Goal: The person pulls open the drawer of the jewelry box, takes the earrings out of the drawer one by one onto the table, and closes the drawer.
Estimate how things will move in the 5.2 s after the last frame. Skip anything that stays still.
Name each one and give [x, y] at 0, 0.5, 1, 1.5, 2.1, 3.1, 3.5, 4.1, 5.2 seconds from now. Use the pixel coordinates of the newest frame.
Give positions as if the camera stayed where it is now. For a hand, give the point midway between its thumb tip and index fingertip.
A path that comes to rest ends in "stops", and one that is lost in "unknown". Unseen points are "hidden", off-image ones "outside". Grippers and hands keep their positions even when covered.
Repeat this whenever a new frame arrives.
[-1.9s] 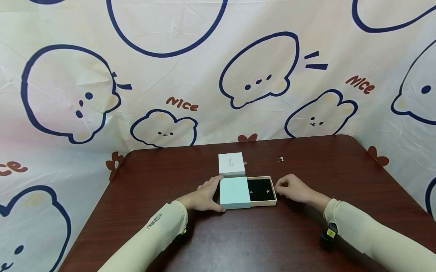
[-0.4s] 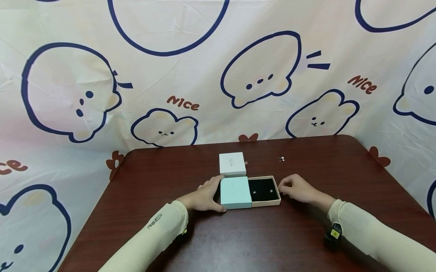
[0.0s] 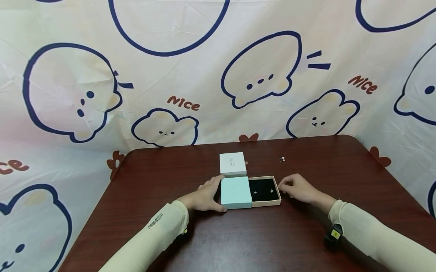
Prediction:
right hand: [274, 188] [275, 181] [273, 177] [270, 177] [266, 181] [256, 188] [253, 191] [252, 194] [252, 194]

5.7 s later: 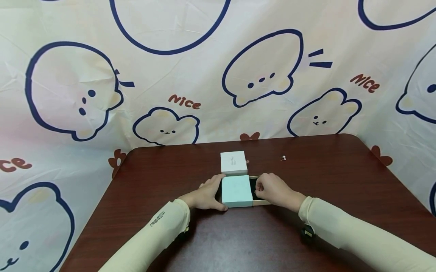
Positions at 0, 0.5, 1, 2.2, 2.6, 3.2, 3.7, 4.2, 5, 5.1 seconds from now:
small star stud earring: [256, 190] [257, 190] [257, 189] [260, 186] [265, 183] [272, 178] [276, 176] [282, 174] [289, 173] [290, 173]
right hand: [254, 193] [254, 193] [254, 191] [257, 187] [263, 184] [270, 179] [275, 178] [280, 175] [287, 174] [288, 174]

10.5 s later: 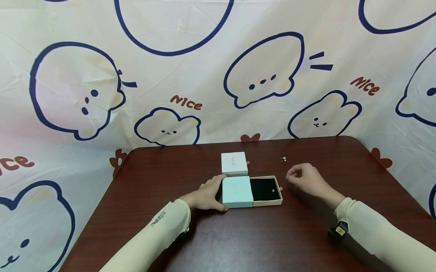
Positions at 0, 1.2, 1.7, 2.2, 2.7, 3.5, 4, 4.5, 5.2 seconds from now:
right hand: [283, 177] [276, 185] [273, 187] [272, 188] [271, 190] stops

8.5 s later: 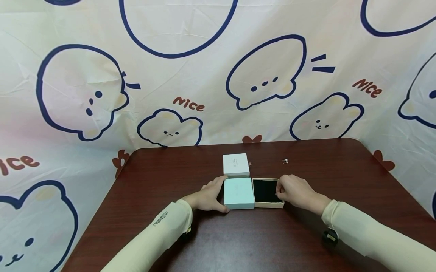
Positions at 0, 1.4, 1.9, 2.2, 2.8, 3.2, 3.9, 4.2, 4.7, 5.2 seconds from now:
small star stud earring: [277, 193] [277, 192] [277, 190] [277, 190] [279, 188] [282, 187] [286, 185] [288, 185] [290, 184] [292, 182]
right hand: [273, 194] [273, 192] [274, 191] [274, 190] [276, 188] [279, 188] [284, 185] [285, 185] [288, 184] [290, 183]

